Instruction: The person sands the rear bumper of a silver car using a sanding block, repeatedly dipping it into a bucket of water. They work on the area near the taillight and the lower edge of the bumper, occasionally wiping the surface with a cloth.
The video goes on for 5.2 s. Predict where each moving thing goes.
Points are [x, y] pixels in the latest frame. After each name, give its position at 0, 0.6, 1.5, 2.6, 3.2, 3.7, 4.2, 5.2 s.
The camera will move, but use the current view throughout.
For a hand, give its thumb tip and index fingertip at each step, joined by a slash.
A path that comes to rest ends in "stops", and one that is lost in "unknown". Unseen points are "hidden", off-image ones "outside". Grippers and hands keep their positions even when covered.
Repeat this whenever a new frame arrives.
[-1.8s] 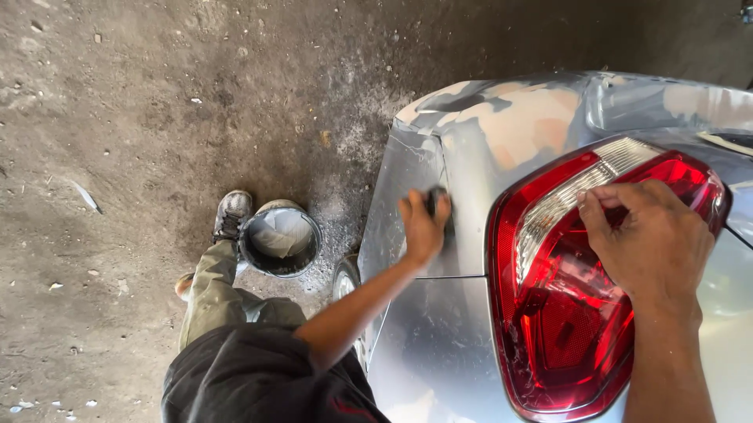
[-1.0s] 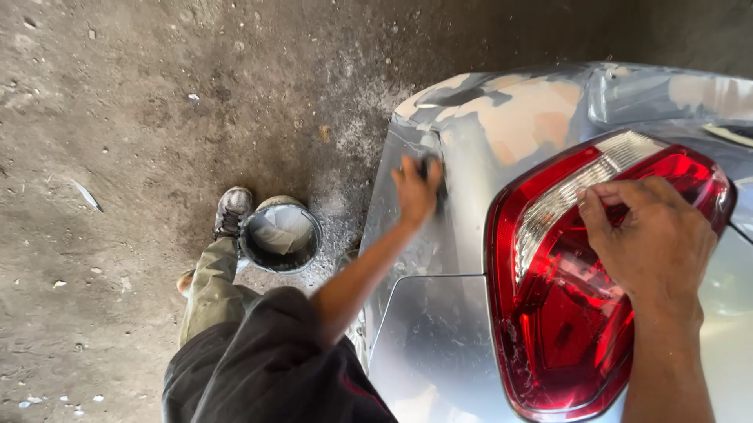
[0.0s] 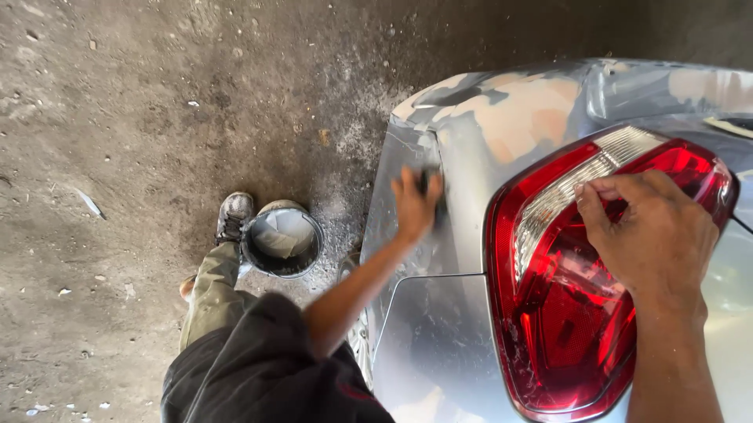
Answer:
dark sanding block: [427, 183] hidden hidden [432, 215] [430, 208] [427, 182] stops
left hand: [439, 171]/[419, 170] [416, 204]/[425, 153] [400, 203]/[429, 150] [438, 204]/[421, 188] [440, 196]/[427, 185] [440, 185]/[430, 175] [442, 182]/[432, 172] [442, 183]/[433, 179]

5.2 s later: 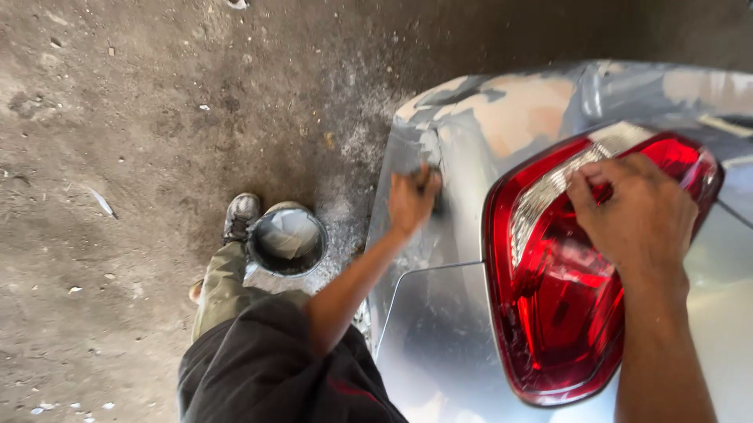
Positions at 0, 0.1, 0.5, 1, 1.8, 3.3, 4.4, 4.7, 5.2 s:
dark sanding block: [426, 183] [434, 198] [424, 169] [429, 192] [433, 193] [431, 177] [433, 152] [434, 154] [424, 122]
left hand: [441, 180]/[433, 177] [442, 184]/[432, 178] [438, 174]/[424, 164] [440, 182]/[428, 171] [443, 187]/[428, 173] [449, 172]/[441, 153] [450, 168]/[441, 149] [451, 168]/[442, 148] [436, 131]/[429, 112]
right hand: [575, 179]/[591, 181] [575, 174]/[591, 176] [570, 177]/[586, 177] [571, 175]/[586, 178] [573, 174]/[590, 176] [571, 169]/[589, 171] stops

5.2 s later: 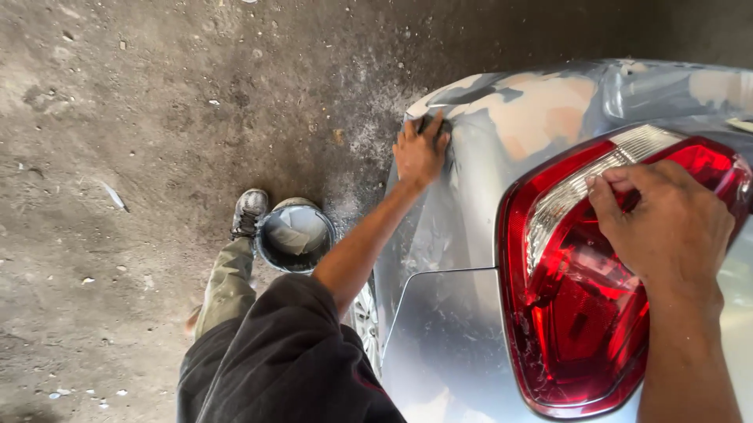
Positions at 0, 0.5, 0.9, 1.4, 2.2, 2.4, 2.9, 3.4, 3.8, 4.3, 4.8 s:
dark sanding block: [434, 128] [442, 198] [448, 210] [438, 161] [440, 161] [449, 194] [430, 122] [428, 192] [416, 151] [444, 158] [463, 131]
left hand: [446, 138]/[439, 118] [448, 200]/[437, 176] [453, 214]/[441, 188] [444, 176]/[434, 153] [448, 182]/[437, 160] [452, 196]/[441, 171] [440, 136]/[439, 107] [421, 221]/[452, 178] [421, 177]/[436, 135] [452, 153]/[441, 133] [477, 145]/[475, 122]
right hand: [595, 183]/[613, 184] [593, 182]/[611, 182] [591, 180]/[609, 180] [588, 181]/[606, 182] [584, 181]/[598, 180] [586, 182]/[600, 179] [586, 177]/[601, 176] [587, 175]/[603, 171] [588, 176]/[603, 173] [591, 174]/[604, 167] [588, 186]/[600, 181]

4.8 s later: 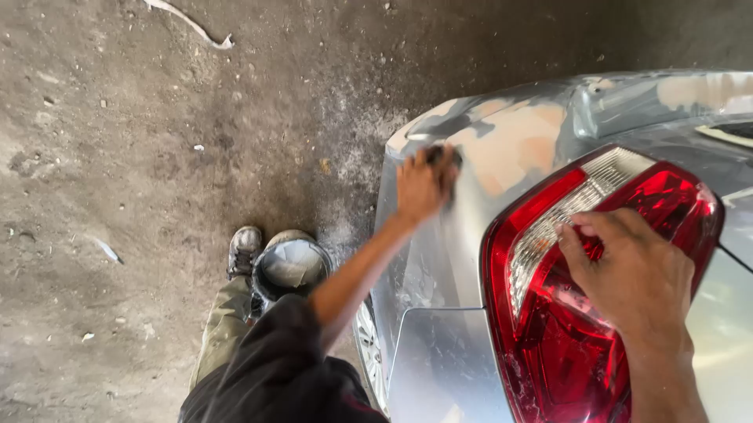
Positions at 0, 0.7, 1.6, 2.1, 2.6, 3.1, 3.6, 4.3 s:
dark sanding block: [442, 162] [447, 195] [424, 245] [315, 244] [298, 298] [318, 280] [390, 236] [400, 214]
left hand: [457, 176]/[453, 152] [457, 189]/[451, 165] [434, 258]/[433, 231] [327, 247]/[317, 226] [289, 231]/[284, 220] [310, 245]/[305, 238] [395, 237]/[393, 243] [392, 221]/[417, 186]
right hand: [566, 229]/[578, 222] [563, 233]/[577, 223] [607, 254]/[617, 252] [294, 246]/[330, 239] [293, 286]/[300, 297] [330, 281]/[325, 273] [405, 251]/[396, 246] [482, 325]/[493, 307]

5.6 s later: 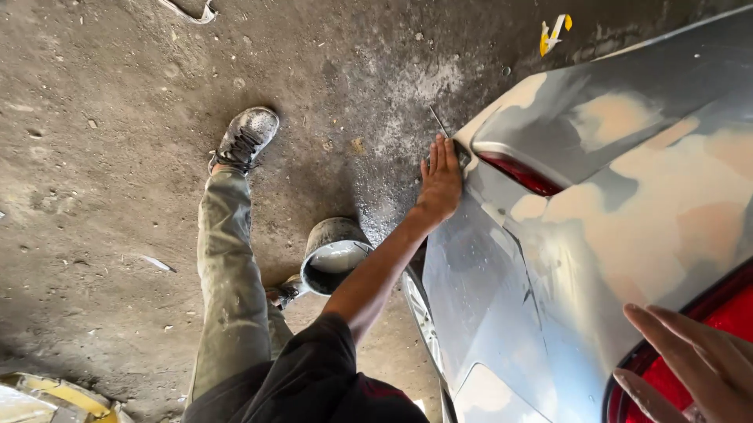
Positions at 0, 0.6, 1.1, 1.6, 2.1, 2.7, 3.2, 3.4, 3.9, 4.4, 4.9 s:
dark sanding block: [456, 157] [459, 158] [460, 161] [470, 178] [467, 166] [462, 158] [462, 161] [472, 173] [462, 158] [464, 136] [460, 150]
left hand: [448, 184]/[452, 144] [467, 165]/[454, 142] [467, 150]/[456, 141] [475, 160]/[459, 150] [478, 166]/[465, 158] [473, 158]/[469, 153] [471, 162]/[471, 162] [473, 167]/[471, 164] [470, 161]/[467, 155] [481, 149]/[475, 141] [477, 154]/[467, 140]
right hand: [624, 371]/[638, 310] [636, 371]/[649, 307] [640, 378]/[655, 312] [642, 379]/[657, 317] [651, 383]/[664, 319] [631, 389]/[627, 312] [544, 306]/[620, 240] [526, 283]/[621, 226] [528, 279]/[623, 217] [525, 280]/[622, 220] [523, 274]/[620, 217]

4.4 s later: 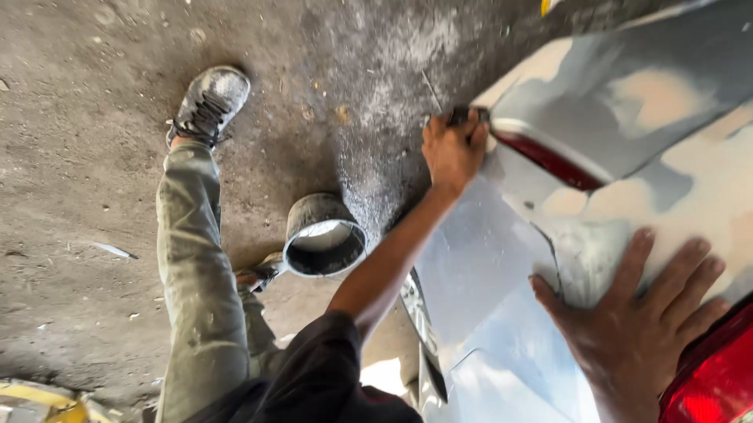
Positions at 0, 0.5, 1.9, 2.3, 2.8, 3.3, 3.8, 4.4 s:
dark sanding block: [468, 121] [464, 136] [468, 159] [462, 136] [472, 166] [477, 155] [460, 132] [475, 151]
left hand: [487, 136]/[479, 126] [483, 142]/[471, 125] [482, 154]/[473, 143] [484, 147]/[471, 133] [478, 162]/[466, 147] [483, 149]/[471, 135] [474, 148]/[467, 137] [490, 150]/[482, 134]
right hand: [541, 285]/[652, 226] [539, 278]/[650, 223] [540, 276]/[659, 224] [541, 280]/[661, 230] [543, 277]/[661, 226] stops

